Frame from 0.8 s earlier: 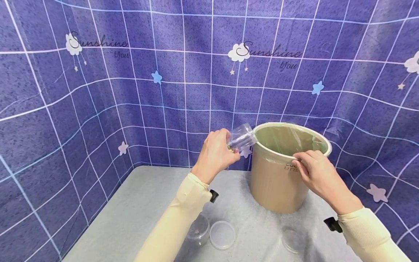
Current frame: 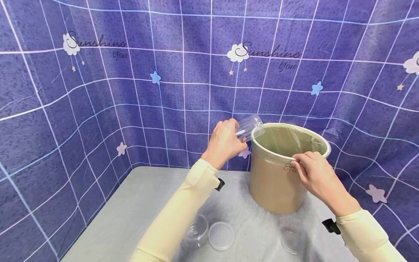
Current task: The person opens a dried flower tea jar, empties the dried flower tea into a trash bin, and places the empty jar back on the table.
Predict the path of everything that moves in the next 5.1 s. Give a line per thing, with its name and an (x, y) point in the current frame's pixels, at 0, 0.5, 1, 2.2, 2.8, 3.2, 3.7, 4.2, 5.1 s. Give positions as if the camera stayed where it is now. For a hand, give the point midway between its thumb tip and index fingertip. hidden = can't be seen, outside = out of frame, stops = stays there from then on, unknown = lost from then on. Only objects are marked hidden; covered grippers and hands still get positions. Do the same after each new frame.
clear plastic tea jar: (249, 129) (253, 128) (256, 126) (266, 126) (268, 129) (269, 130) stops
left hand: (235, 137) (239, 135) (243, 132) (252, 127) (255, 126) (254, 123) (259, 122) stops

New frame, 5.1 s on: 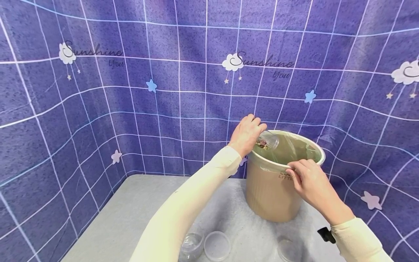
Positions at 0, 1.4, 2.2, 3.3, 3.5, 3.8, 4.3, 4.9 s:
clear plastic tea jar: (266, 139) (266, 144) (269, 141) (271, 140) (272, 140) (271, 139) (267, 132) (264, 129)
left hand: (256, 130) (263, 133) (268, 130) (271, 129) (269, 128) (263, 128) (252, 128) (247, 132)

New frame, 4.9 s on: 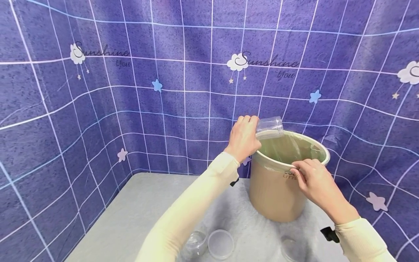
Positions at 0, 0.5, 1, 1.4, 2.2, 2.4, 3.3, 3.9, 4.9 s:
clear plastic tea jar: (268, 128) (268, 133) (272, 156) (272, 176) (267, 196) (265, 200) (264, 212) (266, 216) (268, 228)
left hand: (251, 132) (256, 143) (266, 164) (268, 184) (264, 204) (263, 208) (262, 220) (262, 225) (265, 239)
right hand: (289, 169) (289, 168) (289, 168) (289, 168) (289, 166) (289, 166) (294, 171) (297, 173) (301, 183)

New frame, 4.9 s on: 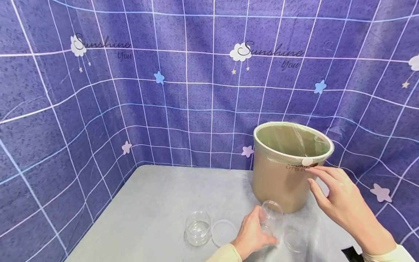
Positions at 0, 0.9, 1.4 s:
right hand: (304, 176) (301, 183) (303, 185)

